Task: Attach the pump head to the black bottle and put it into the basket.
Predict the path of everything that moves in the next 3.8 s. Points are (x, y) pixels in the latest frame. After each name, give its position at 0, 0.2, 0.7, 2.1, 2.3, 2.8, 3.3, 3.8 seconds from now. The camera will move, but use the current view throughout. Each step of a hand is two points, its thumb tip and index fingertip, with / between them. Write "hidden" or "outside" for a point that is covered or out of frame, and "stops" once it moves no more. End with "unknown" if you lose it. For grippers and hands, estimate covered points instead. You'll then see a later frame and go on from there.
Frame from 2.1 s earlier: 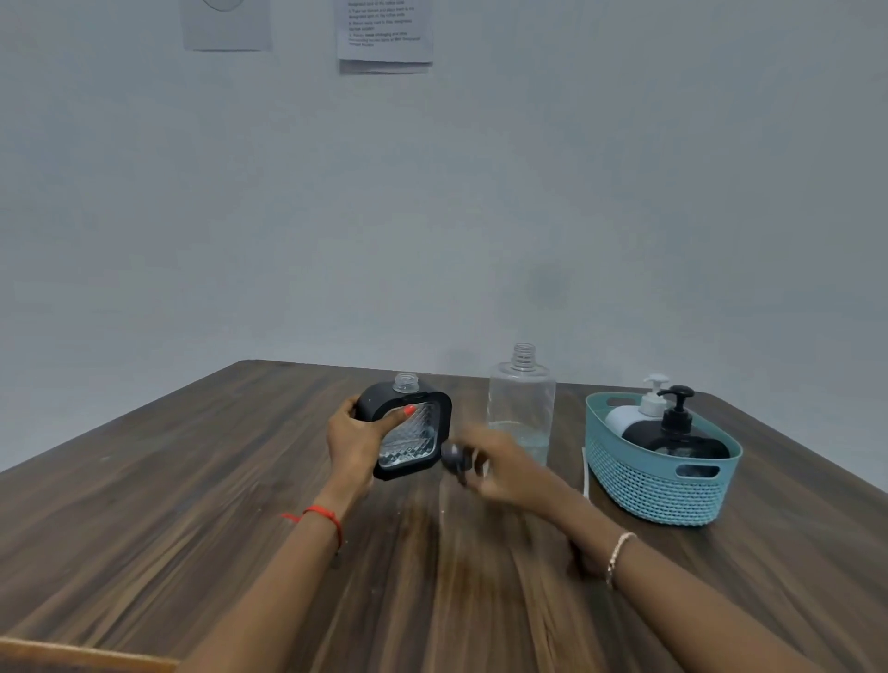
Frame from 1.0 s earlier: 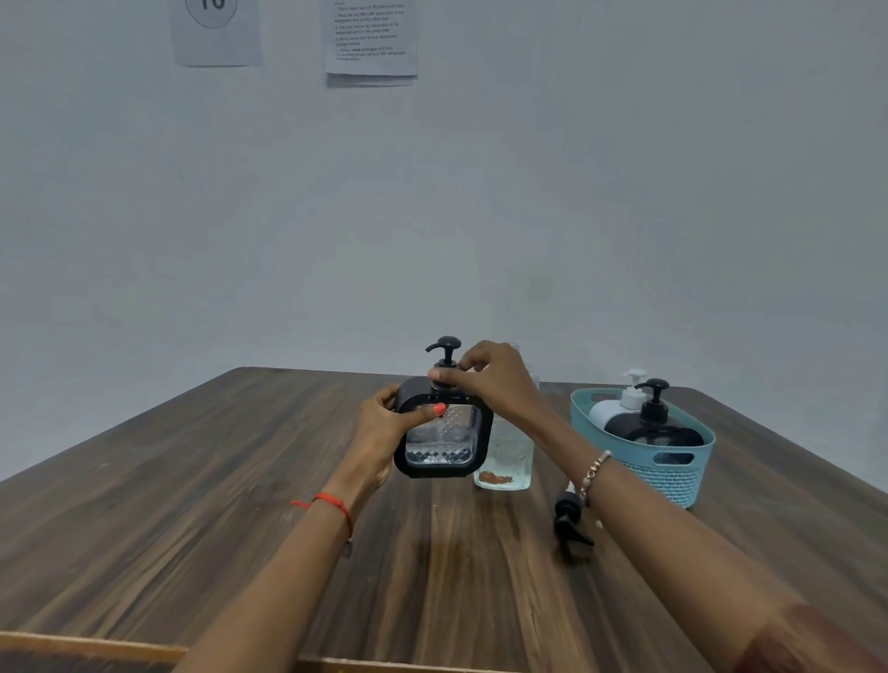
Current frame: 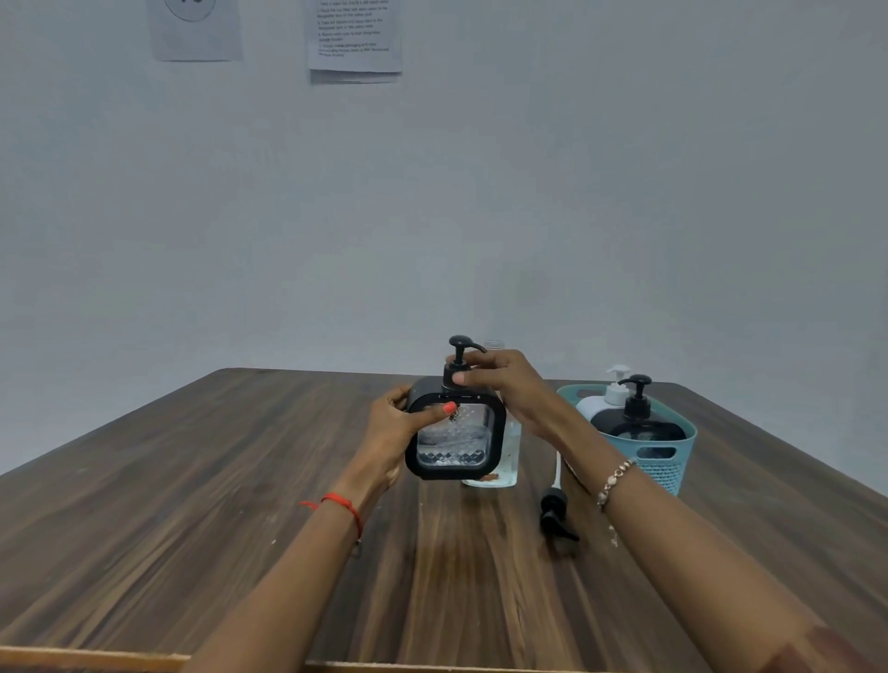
black square bottle with clear window: (455, 430) (459, 431) (459, 434) (589, 332) (600, 321) (601, 351) (592, 384) (593, 389)
black pump head with short tube: (459, 361) (463, 360) (457, 361) (595, 268) (606, 262) (607, 307) (599, 353) (605, 361)
left hand: (455, 410)/(440, 391) (459, 411)/(441, 391) (458, 412)/(440, 396) (583, 311)/(559, 293) (592, 301)/(572, 283) (596, 337)/(585, 324) (601, 385)/(596, 383) (595, 390)/(593, 395)
right hand: (451, 381)/(446, 368) (443, 382)/(463, 373) (435, 384)/(449, 374) (613, 330)/(619, 291) (622, 319)/(627, 283) (627, 347)/(624, 329) (630, 386)/(623, 375) (638, 396)/(644, 402)

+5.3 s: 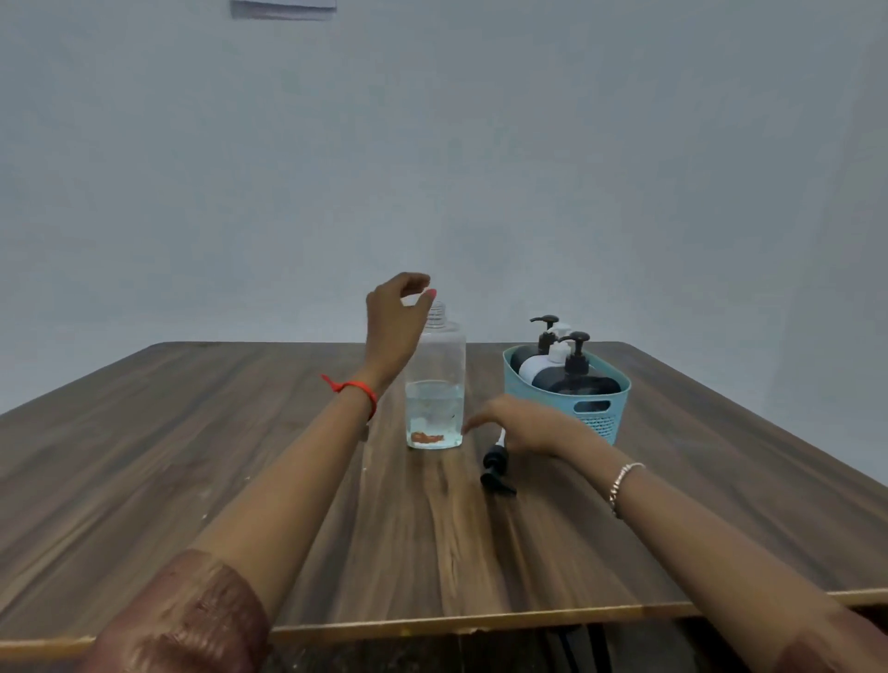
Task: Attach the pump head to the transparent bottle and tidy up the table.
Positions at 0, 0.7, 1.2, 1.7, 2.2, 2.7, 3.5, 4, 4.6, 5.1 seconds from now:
black pump head with long tube: (495, 466) (534, 208) (522, 145) (500, 153) (434, 287) stops
left hand: (431, 288)/(429, 277) (426, 346)/(391, 324) (441, 343)/(424, 325) (436, 343)/(419, 323) (444, 345)/(418, 324) (444, 345)/(411, 324) (449, 345)/(422, 332) stops
right hand: (505, 438)/(461, 425) (514, 219)/(515, 213) (503, 155)/(501, 158) (482, 167)/(480, 176) (420, 305)/(427, 300) (434, 298)/(445, 309) (424, 306)/(431, 297) (417, 308)/(426, 303) (423, 307)/(425, 300) (425, 311)/(427, 301)

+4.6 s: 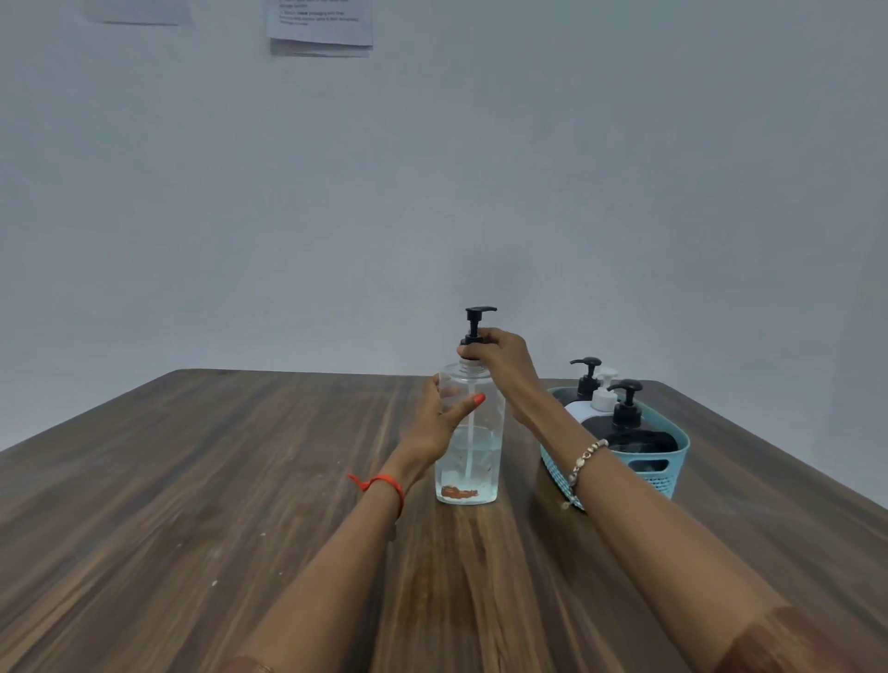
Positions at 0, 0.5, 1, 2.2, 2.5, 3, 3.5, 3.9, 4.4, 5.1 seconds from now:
black pump head with long tube: (475, 332) (474, 335) (474, 334) (473, 337) (474, 338) (474, 337) (475, 331) (508, 255) (538, 286) (540, 301)
tall transparent bottle: (469, 432) (469, 433) (470, 432) (470, 435) (469, 436) (470, 432) (473, 421) (504, 331) (533, 342) (536, 353)
left hand: (486, 391)/(455, 371) (486, 391)/(460, 370) (485, 391)/(459, 370) (484, 389)/(465, 373) (472, 401)/(463, 376) (466, 424)/(456, 399) (456, 421)/(466, 418) (487, 328)/(495, 324) (525, 340)/(526, 335) (534, 360)/(529, 362)
right hand: (461, 348)/(462, 341) (462, 352)/(464, 341) (458, 351)/(462, 343) (453, 345)/(458, 348) (452, 340)/(456, 356) (467, 415)/(488, 379) (485, 422)/(491, 386) (515, 328)/(523, 313) (552, 332)/(548, 317) (552, 354)/(547, 348)

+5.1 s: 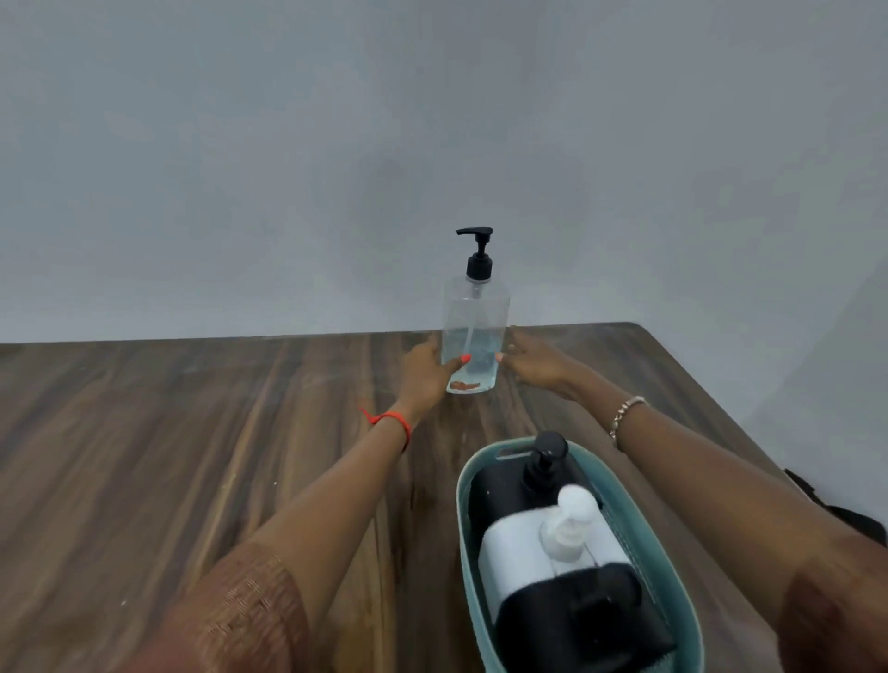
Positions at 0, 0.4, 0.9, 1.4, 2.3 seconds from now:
black square bottle with clear window: (516, 490) (516, 490) (466, 483) (190, 511) (158, 548)
black pump head with short tube: (547, 459) (547, 459) (487, 452) (194, 469) (176, 500)
teal woven basket with dispensers: (576, 580) (576, 580) (501, 578) (216, 617) outside
left hand: (468, 355)/(461, 351) (483, 503)/(460, 481) (432, 583)/(445, 547) (71, 664)/(125, 607) outside/(36, 607)
right hand: (493, 355)/(490, 332) (625, 535)/(599, 531) (591, 587)/(564, 557) (306, 607)/(301, 564) outside/(312, 585)

